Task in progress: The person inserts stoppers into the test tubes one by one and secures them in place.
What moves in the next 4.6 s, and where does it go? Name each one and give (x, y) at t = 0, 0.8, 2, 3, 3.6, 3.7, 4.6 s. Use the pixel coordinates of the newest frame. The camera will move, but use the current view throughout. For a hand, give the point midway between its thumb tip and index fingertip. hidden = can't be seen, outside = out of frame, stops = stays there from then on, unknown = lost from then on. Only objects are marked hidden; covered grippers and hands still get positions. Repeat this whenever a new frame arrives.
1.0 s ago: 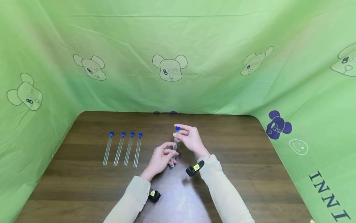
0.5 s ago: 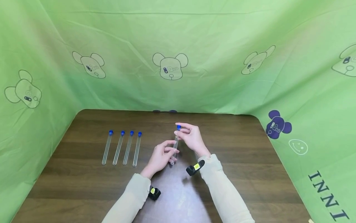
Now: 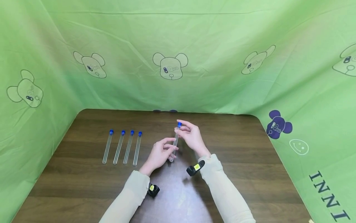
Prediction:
clear test tube with blue stopper: (176, 142) (171, 140) (143, 135) (118, 133) (104, 135) (102, 137) (101, 147)
left hand: (185, 144) (181, 141) (154, 135) (127, 134) (113, 135) (112, 136) (111, 147)
right hand: (186, 125) (188, 124) (197, 121) (202, 122) stops

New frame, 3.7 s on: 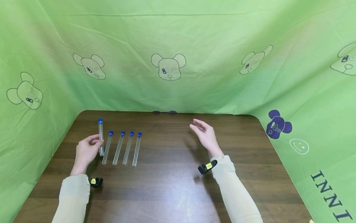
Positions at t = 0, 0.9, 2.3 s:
clear test tube with blue stopper: (101, 138) (101, 148) (98, 147)
left hand: (111, 137) (110, 148) (109, 148)

